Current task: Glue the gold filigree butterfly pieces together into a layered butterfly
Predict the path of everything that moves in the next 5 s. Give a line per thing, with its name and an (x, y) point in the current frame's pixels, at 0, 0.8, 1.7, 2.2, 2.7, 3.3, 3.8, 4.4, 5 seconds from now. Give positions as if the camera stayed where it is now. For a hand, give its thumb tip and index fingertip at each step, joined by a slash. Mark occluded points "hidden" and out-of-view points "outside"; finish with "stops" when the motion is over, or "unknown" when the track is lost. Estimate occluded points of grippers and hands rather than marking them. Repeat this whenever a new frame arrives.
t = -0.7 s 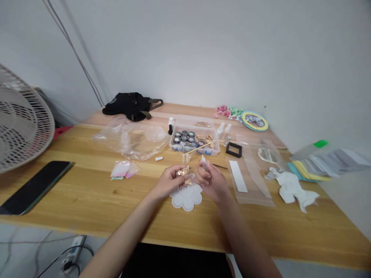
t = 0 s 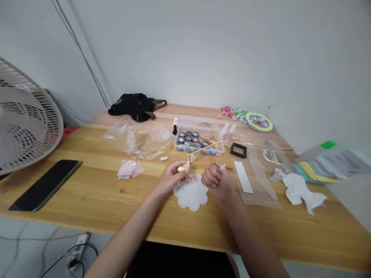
gold filigree butterfly: (185, 170) (180, 164) (177, 158) (176, 159) (175, 158) (173, 157) (174, 159) (174, 160) (175, 162)
translucent glue tube: (221, 169) (211, 163) (201, 169) (206, 167) (205, 168) (208, 169) (217, 167) (217, 164) (212, 166)
left hand: (191, 171)/(191, 163) (186, 162)/(183, 156) (185, 163)/(180, 154) (180, 165)/(179, 159) (178, 164)/(176, 153) (175, 162)/(175, 153) (176, 163)/(177, 156) (177, 163)/(176, 158) (177, 164)/(176, 160)
right hand: (216, 155)/(221, 180) (213, 159)/(207, 163) (203, 172)/(200, 167) (205, 170)/(204, 163) (204, 172)/(203, 165) (208, 170)/(204, 167) (218, 167)/(214, 162) (219, 164)/(216, 160) (214, 165)/(210, 161)

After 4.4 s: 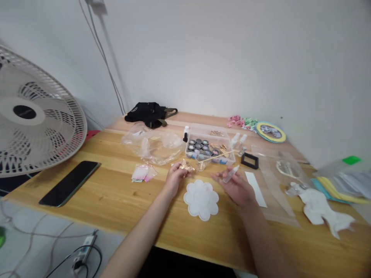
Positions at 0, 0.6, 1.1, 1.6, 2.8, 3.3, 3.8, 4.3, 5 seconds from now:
gold filigree butterfly: (187, 168) (188, 170) (189, 171) (192, 171) (197, 175) (195, 172) (198, 175) (205, 176) (209, 178)
translucent glue tube: (231, 175) (225, 177) (220, 178) (222, 175) (223, 174) (215, 175) (219, 156) (224, 160) (225, 162)
left hand: (189, 171)/(188, 165) (190, 172)/(188, 168) (189, 174)/(190, 169) (194, 175)/(195, 167) (200, 178)/(202, 173) (199, 176)/(200, 169) (204, 176)/(206, 168) (212, 178)/(213, 168) (219, 178)/(220, 174)
right hand: (233, 175)/(229, 170) (227, 176)/(222, 171) (221, 179)/(216, 174) (223, 176)/(220, 169) (224, 173)/(221, 171) (216, 175)/(216, 175) (217, 154)/(215, 153) (222, 155)/(220, 162) (220, 157)/(221, 168)

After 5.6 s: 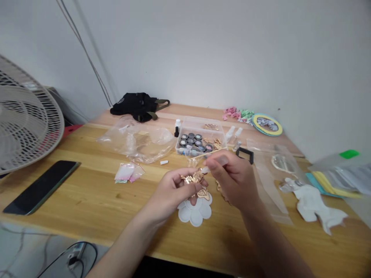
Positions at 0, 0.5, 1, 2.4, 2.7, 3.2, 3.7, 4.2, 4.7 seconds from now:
gold filigree butterfly: (196, 183) (198, 185) (202, 186) (214, 189) (215, 190) (218, 192) stops
translucent glue tube: (214, 165) (219, 166) (224, 169) (238, 169) (238, 170) stops
left hand: (208, 185)/(209, 178) (209, 189)/(210, 177) (208, 184)/(211, 176) (226, 195)/(222, 183) (228, 197)/(223, 184) (229, 202)/(227, 187) (228, 202)/(226, 187) stops
right hand: (208, 160)/(211, 172) (208, 164)/(212, 173) (214, 172)/(215, 175) (227, 158)/(241, 170) (227, 160)/(241, 171) (227, 161)/(241, 172) (225, 162)/(239, 174) stops

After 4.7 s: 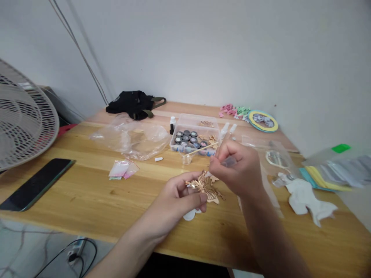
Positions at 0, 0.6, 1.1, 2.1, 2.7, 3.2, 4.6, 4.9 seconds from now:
translucent glue tube: (224, 164) (224, 165) (226, 168) (226, 167) (221, 169) (219, 165) (223, 169) (216, 171)
left hand: (212, 195)/(211, 180) (214, 194)/(211, 181) (214, 199)/(214, 183) (213, 197)/(214, 182) (213, 197)/(213, 185) (213, 196)/(213, 184) (215, 200)/(216, 194) (209, 197)/(206, 196)
right hand: (212, 157)/(224, 168) (213, 158)/(226, 170) (213, 161)/(229, 175) (214, 159)/(228, 173) (206, 164)/(215, 172) (199, 161)/(215, 170) (211, 162)/(226, 174) (206, 164)/(220, 176)

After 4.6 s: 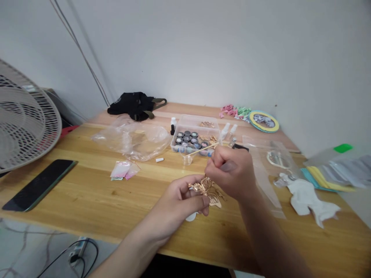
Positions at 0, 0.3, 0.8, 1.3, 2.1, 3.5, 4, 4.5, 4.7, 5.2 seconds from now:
gold filigree butterfly: (206, 191) (199, 191) (180, 188) (162, 184) (154, 164) (171, 138) (172, 138) (173, 133) (175, 136) (178, 140)
translucent glue tube: (223, 169) (216, 171) (197, 165) (178, 161) (185, 146) (197, 118) (196, 130) (196, 119) (201, 111) (198, 112)
left hand: (216, 201)/(217, 194) (210, 197)/(207, 197) (187, 191)/(193, 183) (167, 189)/(172, 172) (161, 169)/(159, 152) (172, 144)/(181, 117) (175, 140)/(181, 117) (177, 134)/(180, 116) (180, 136)/(184, 118) (180, 139)/(187, 122)
right hand: (211, 162)/(226, 174) (206, 165)/(221, 176) (184, 159)/(197, 168) (175, 131)/(183, 154) (175, 143)/(180, 143) (188, 117)/(186, 115) (189, 135)/(184, 121) (188, 127)/(186, 109) (193, 117)/(191, 107) (192, 115)/(187, 117)

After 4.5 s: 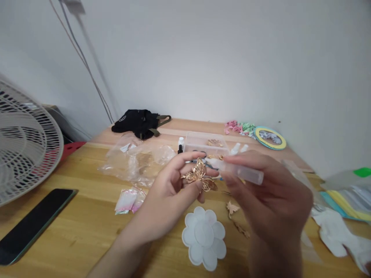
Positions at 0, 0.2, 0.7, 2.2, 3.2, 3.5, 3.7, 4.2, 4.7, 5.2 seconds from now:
gold filigree butterfly: (201, 176) (204, 180) (205, 183) (208, 185) (208, 184) (211, 187) (213, 188) (215, 187) (215, 188) (217, 185)
translucent glue tube: (237, 171) (239, 159) (237, 162) (239, 157) (239, 165) (240, 167) (244, 167) (250, 170) stops
left hand: (207, 179)/(207, 155) (211, 182)/(211, 158) (210, 184)/(212, 159) (196, 174)/(213, 159) (214, 188)/(214, 158) (212, 184)/(217, 159) (205, 182)/(217, 159) (206, 180)/(220, 159) (204, 180)/(219, 161) (205, 176)/(220, 159)
right hand: (222, 174)/(226, 161) (227, 163)/(228, 154) (228, 162)/(224, 166) (239, 155)/(232, 161) (232, 154)/(226, 162) (232, 159)/(225, 162) (235, 158)/(230, 162) (241, 159)/(236, 165) stops

